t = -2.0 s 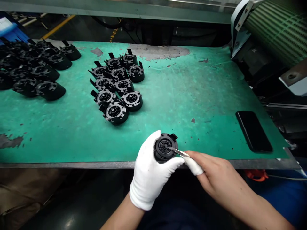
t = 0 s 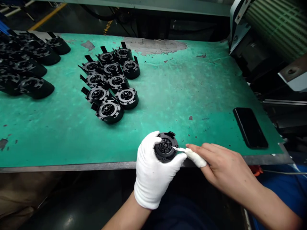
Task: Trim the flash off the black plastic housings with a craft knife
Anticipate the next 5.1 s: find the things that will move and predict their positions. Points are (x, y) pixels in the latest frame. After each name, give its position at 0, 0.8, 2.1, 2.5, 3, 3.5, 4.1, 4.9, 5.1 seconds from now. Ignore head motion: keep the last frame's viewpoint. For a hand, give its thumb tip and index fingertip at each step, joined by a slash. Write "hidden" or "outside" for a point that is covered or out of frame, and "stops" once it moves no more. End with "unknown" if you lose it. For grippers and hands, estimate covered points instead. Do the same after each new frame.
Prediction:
black round plastic housing: (166, 147) (163, 149) (167, 154) (168, 153) (163, 149) (164, 149) (166, 149) (170, 150) (169, 150)
craft knife: (184, 150) (183, 150) (183, 160) (180, 159) (183, 162) (183, 150) (181, 144) (179, 142) (178, 143)
left hand: (181, 153)/(163, 139) (172, 164)/(164, 130) (183, 167)/(166, 139) (184, 167)/(166, 139) (166, 156)/(156, 128) (171, 157)/(162, 129) (175, 157)/(163, 130) (177, 151)/(163, 132) (177, 151)/(163, 133)
right hand: (198, 159)/(188, 148) (198, 152)/(185, 147) (200, 172)/(182, 166) (198, 171)/(181, 165) (203, 168)/(186, 166) (197, 154)/(184, 149) (195, 148)/(183, 142) stops

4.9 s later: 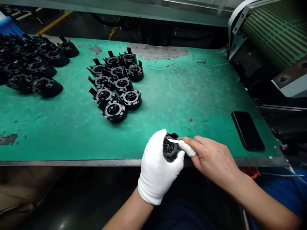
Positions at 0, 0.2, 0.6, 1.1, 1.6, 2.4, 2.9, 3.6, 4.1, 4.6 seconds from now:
black round plastic housing: (170, 148) (169, 148) (171, 146) (165, 149) (169, 146) (167, 147) (163, 149) (163, 147) (160, 147) (163, 148)
craft knife: (178, 142) (178, 142) (180, 139) (183, 152) (179, 154) (183, 154) (170, 172) (168, 171) (190, 165) (218, 157)
left hand: (177, 149)/(164, 131) (177, 150)/(164, 131) (179, 149)/(166, 132) (172, 157)/(163, 129) (177, 160)/(168, 128) (177, 160)/(168, 130) (173, 156)/(154, 132) (172, 153)/(155, 130) (175, 158)/(147, 131) (172, 156)/(154, 135)
right hand: (191, 148)/(181, 139) (192, 148)/(181, 140) (192, 146)/(182, 137) (199, 161)/(182, 151) (200, 162)/(180, 154) (191, 162)/(186, 166) (168, 184)/(168, 191) (164, 187)/(166, 197) unknown

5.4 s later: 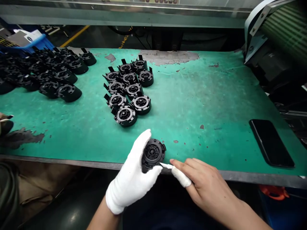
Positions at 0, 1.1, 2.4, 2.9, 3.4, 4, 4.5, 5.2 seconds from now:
black round plastic housing: (153, 153) (154, 154) (172, 181) (173, 176) (172, 173) (172, 175) (175, 180) (177, 179)
craft knife: (170, 167) (174, 160) (195, 195) (183, 176) (181, 175) (194, 182) (197, 192) (199, 182)
left hand: (157, 163)/(148, 134) (161, 163)/(153, 137) (165, 177)/(168, 164) (165, 172)/(170, 159) (164, 172)/(169, 159) (163, 174)/(169, 161) (170, 182)/(172, 167) (170, 178)/(175, 166)
right hand: (182, 175)/(170, 162) (188, 168)/(176, 156) (187, 200)/(180, 176) (189, 181)/(184, 197) (186, 178)/(182, 195) (189, 185)/(181, 181) (185, 191)/(184, 178) (201, 186)/(189, 181)

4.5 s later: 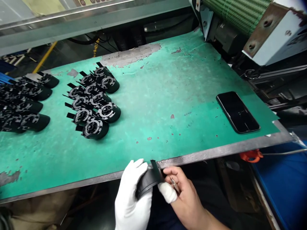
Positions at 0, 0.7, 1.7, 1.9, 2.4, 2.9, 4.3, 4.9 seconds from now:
black round plastic housing: (150, 180) (152, 178) (153, 181) (153, 180) (158, 188) (150, 192) (149, 171) (147, 174)
craft knife: (174, 184) (176, 173) (163, 171) (172, 174) (180, 180) (163, 172) stops
left hand: (146, 183)/(143, 169) (146, 179)/(147, 167) (147, 182)/(149, 172) (147, 183)/(148, 171) (160, 203)/(148, 174) (153, 203)/(138, 171) (151, 185)/(153, 178) (153, 184)/(154, 185)
right hand: (163, 186)/(162, 174) (176, 178)/(167, 175) (166, 172)/(173, 187) (166, 181)/(165, 181) (173, 184)/(164, 170) (157, 183)/(152, 183) (165, 172)/(161, 187) (165, 174)/(167, 190)

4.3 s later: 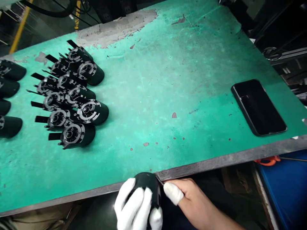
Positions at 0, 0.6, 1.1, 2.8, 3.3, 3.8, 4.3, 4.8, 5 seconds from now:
black round plastic housing: (146, 190) (145, 193) (147, 193) (114, 153) (104, 97) stops
craft knife: (162, 183) (162, 183) (160, 182) hidden hidden (190, 141) (175, 88) (180, 87) (171, 92)
left hand: (150, 204)/(152, 197) (153, 205)/(154, 205) (152, 205)/(155, 203) (95, 166)/(77, 158) unknown
right hand: (167, 187)/(162, 202) (166, 187)/(169, 203) (164, 185)/(167, 203) unknown

